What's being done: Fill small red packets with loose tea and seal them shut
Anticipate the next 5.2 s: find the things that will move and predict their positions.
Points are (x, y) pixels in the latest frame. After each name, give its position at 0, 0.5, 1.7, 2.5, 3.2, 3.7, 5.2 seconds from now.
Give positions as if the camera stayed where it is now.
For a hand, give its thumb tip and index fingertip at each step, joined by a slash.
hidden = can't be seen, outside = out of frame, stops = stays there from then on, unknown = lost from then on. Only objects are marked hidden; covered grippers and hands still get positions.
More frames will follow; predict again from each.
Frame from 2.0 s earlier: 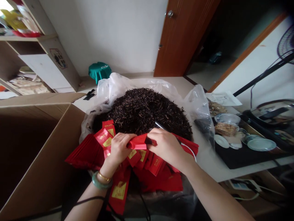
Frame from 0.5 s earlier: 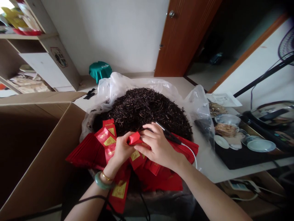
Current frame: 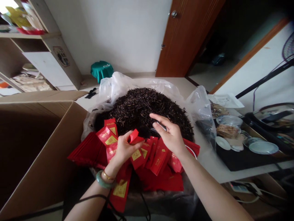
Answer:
black handheld heat sealer: (158, 130) (158, 130) (158, 130) (158, 130) (160, 130) (163, 125) (146, 138)
red tea packet with gold label: (135, 137) (138, 139) (143, 142) (140, 149) (141, 150) (136, 146) (140, 152)
left hand: (142, 141)/(139, 138) (146, 145)/(142, 141) (147, 146)/(139, 139) (145, 143)/(143, 139) (149, 146)/(146, 142) (145, 140)/(142, 138) (150, 148)/(148, 143)
right hand: (151, 125)/(146, 122) (142, 142)/(145, 140) (146, 135)/(147, 128) (143, 139)/(144, 141) (155, 130)/(154, 124) (165, 131)/(166, 126) (148, 143)/(144, 139)

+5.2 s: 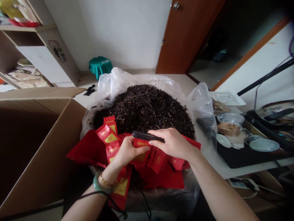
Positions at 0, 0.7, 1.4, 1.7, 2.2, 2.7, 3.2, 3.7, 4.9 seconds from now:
black handheld heat sealer: (148, 136) (152, 132) (151, 128) (151, 125) (157, 120) (150, 130) (159, 119) (164, 114) (152, 121)
red tea packet with gold label: (141, 150) (142, 149) (140, 148) (142, 154) (130, 143) (118, 137) (126, 153) (131, 151) (125, 150)
red tea packet with gold label: hidden hidden hidden hidden (146, 149) (146, 149) (151, 137) (148, 127) (136, 131)
left hand: (152, 147)/(149, 141) (151, 146)/(148, 141) (146, 139)/(143, 138) (144, 137)/(143, 139) (123, 123)/(127, 126) (113, 121)/(108, 113) (130, 131)/(128, 123) (135, 131)/(132, 124) (130, 127)/(128, 127)
right hand: (149, 141)/(145, 136) (154, 141)/(149, 129) (148, 140)/(145, 121) (144, 138)/(143, 123) (152, 129)/(154, 115) (151, 137)/(150, 127) (159, 129)/(156, 119) (156, 124)/(158, 117) (147, 130)/(148, 124)

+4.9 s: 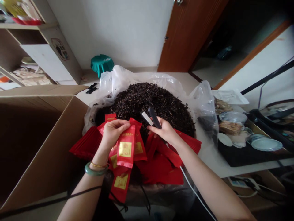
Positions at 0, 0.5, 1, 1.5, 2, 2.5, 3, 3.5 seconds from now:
black handheld heat sealer: (153, 118) (149, 122) (153, 123) (155, 130) (158, 121) (150, 130) (150, 131) (158, 141)
red tea packet with gold label: (126, 146) (137, 145) (139, 153) (132, 158) (136, 189) (136, 189) (136, 189) (128, 161)
red tea packet with gold label: (136, 128) (141, 129) (141, 131) (135, 138) (135, 133) (131, 135) (125, 131) (114, 133)
left hand: (131, 124)/(128, 123) (136, 126)/(133, 124) (140, 131)/(136, 119) (139, 139)/(134, 114) (135, 127)/(133, 117) (129, 121)/(128, 117) (121, 117)/(118, 112) (117, 118)/(115, 111)
right hand: (148, 127)/(148, 121) (144, 132)/(143, 127) (145, 133)/(147, 133) (144, 139)/(146, 140) (148, 129)/(149, 124) (144, 141)/(148, 138) (150, 137)/(151, 128) (134, 155)/(134, 152)

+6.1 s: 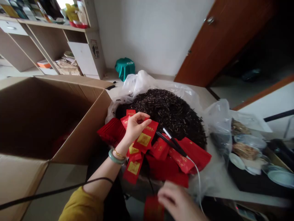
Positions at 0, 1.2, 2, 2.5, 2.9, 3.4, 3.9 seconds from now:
red tea packet with gold label: hidden (139, 150) (133, 137) (134, 138) (138, 132) (117, 123) (50, 128)
red tea packet with gold label: (146, 136) (131, 128) (141, 132) (145, 129) (151, 122) (132, 109) (83, 112)
left hand: (152, 121)/(149, 118) (139, 132)/(135, 129) (129, 122)/(125, 122) (132, 121)/(129, 121) (138, 115)/(135, 115) (115, 102)/(114, 104) (55, 101)/(51, 102)

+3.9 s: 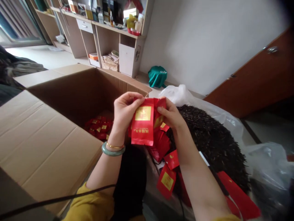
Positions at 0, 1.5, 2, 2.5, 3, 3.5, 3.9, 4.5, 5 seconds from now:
red tea packet with gold label: (167, 181) (167, 181) (167, 181) (167, 181) (174, 166) (192, 143) (188, 140) hidden hidden
red tea packet with gold label: (164, 126) hidden (217, 145) (213, 147) (213, 147) (210, 144) (211, 140) hidden hidden
red tea packet with gold label: (173, 160) (199, 145) (223, 149) (224, 149) (221, 152) (218, 146) (226, 144) hidden hidden
left hand: (144, 99)/(141, 98) (173, 127)/(179, 121) (199, 154)/(201, 144) (197, 159)/(193, 141) (175, 171)/(175, 147) (194, 135)/(192, 136) (187, 126)/(186, 125) (102, 92)/(95, 78) (193, 151)/(193, 150)
right hand: (156, 107)/(156, 103) (196, 152)/(200, 142) (211, 146)/(207, 143) (208, 150)/(207, 144) (205, 153)/(210, 147) (202, 149)/(204, 141) (201, 144)/(205, 139) (129, 90)/(133, 86) (214, 165)/(212, 157)

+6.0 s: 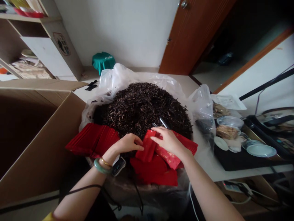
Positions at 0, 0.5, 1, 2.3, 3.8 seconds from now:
left hand: (144, 151)/(144, 146) (148, 157)/(145, 141) (139, 136)/(140, 141) (140, 135)/(142, 128) (138, 135)/(140, 137)
right hand: (152, 136)/(149, 128) (151, 135)/(146, 131) (146, 134)/(146, 124) (150, 132)/(146, 127) (145, 141)/(142, 148)

